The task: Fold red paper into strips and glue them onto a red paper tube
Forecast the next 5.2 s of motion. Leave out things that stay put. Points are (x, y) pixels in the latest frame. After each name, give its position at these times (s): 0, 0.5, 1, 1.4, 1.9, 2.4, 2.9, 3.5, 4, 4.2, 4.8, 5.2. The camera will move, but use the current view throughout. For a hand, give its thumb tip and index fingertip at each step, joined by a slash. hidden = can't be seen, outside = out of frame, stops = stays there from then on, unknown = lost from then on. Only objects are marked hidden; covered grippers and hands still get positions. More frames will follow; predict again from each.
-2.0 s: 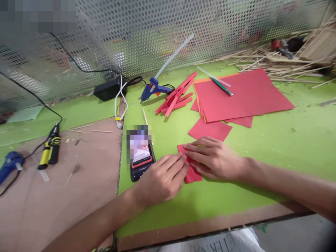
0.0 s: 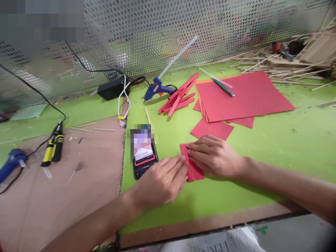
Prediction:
small folded red paper: (192, 163) (192, 163) (192, 164) (192, 163) (192, 162) (192, 163) (190, 169) (188, 169) (189, 168) (188, 168) (186, 170) (186, 170)
left hand: (184, 175)/(189, 166) (192, 214)/(198, 203) (186, 173)/(185, 156) (184, 177)/(186, 161) (186, 180)/(190, 165) (190, 216)/(194, 208) (190, 191)/(193, 175) (192, 190)/(191, 169) (190, 190)/(190, 172) (189, 190)/(190, 172) (191, 185)/(189, 172) (192, 182)/(188, 175)
right hand: (193, 157)/(190, 158) (193, 157)/(188, 157) (190, 162)/(188, 157) (190, 161)/(189, 157) (191, 161)/(189, 156) (191, 161)/(189, 155) (194, 160)/(193, 157) (198, 158)/(195, 161) (199, 160)/(195, 161) (199, 162)/(195, 163) (194, 174)/(190, 167) (192, 177)/(189, 170)

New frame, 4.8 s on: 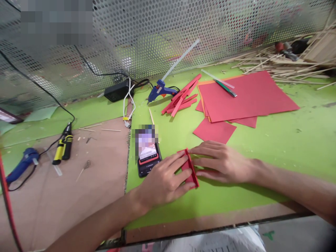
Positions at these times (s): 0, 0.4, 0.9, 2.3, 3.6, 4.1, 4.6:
left hand: (194, 184)/(192, 171) (195, 181)/(191, 174) (196, 185)/(192, 167) (192, 177)/(190, 163) (191, 178)/(191, 158) (189, 177)/(192, 161) (189, 177)/(191, 163)
right hand: (197, 173)/(192, 166) (195, 176)/(192, 169) (196, 177)/(190, 167) (196, 177)/(195, 169) (202, 190)/(198, 179) (198, 182)/(197, 174) (197, 183)/(195, 175)

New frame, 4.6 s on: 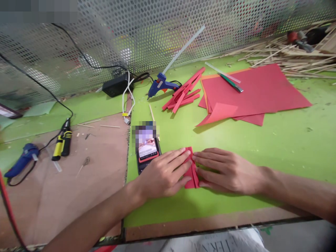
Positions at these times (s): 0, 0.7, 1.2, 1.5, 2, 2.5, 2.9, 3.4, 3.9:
left hand: (190, 176)/(193, 161) (190, 177)/(193, 160) (189, 171)/(194, 161) (189, 171)/(193, 162) (190, 171)/(193, 161) (189, 171)/(194, 161) (189, 170)/(193, 162) (192, 174)/(193, 163) (197, 185)/(193, 161)
right hand: (199, 183)/(197, 174) (199, 181)/(194, 164) (200, 186)/(198, 175) (202, 188)/(200, 178) (204, 188)/(199, 178) (205, 190)/(199, 179) (207, 194)/(198, 182) stops

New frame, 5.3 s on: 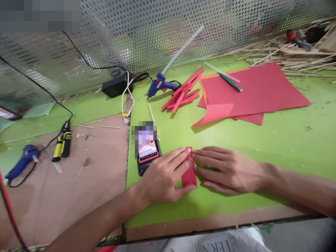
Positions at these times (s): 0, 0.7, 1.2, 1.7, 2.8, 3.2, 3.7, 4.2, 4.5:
left hand: (197, 187)/(194, 159) (197, 186)/(193, 159) (195, 182)/(193, 160) (194, 182)/(193, 161) (194, 182)/(192, 161) (189, 178)/(192, 161) (189, 177)/(192, 161) (184, 175)/(187, 168) (184, 175)/(190, 167)
right hand: (204, 183)/(195, 172) (204, 187)/(197, 175) (203, 188)/(196, 177) (203, 185)/(193, 171) (199, 177)/(197, 170) (201, 197)/(199, 190) (205, 221)/(202, 209) (200, 187)/(199, 181) (201, 186)/(195, 180)

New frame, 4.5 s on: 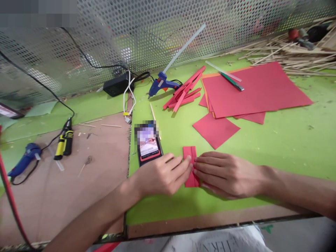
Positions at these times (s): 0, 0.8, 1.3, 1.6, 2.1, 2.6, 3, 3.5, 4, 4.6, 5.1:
right hand: (202, 184)/(196, 178) (203, 183)/(201, 179) (201, 183)/(195, 175) (202, 183)/(195, 173) (204, 182)/(199, 174) (205, 180)/(199, 173) (203, 176)/(198, 170) (204, 175)/(198, 169) (204, 173)/(199, 168) (205, 176)/(201, 171) (201, 172)/(195, 166)

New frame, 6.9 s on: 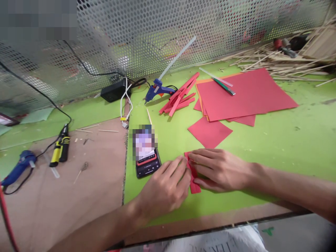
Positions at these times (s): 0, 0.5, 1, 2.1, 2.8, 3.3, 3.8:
left hand: (187, 182)/(190, 169) (189, 180)/(189, 163) (199, 222)/(198, 213) (198, 235)/(193, 231) (184, 173)/(189, 167) (185, 171)/(189, 166) (182, 170)/(188, 165)
right hand: (193, 179)/(192, 170) (195, 179)/(195, 174) (195, 179)/(193, 173) (196, 178)/(193, 173) (197, 182)/(198, 183) (197, 167)/(196, 167) (198, 168)/(198, 167)

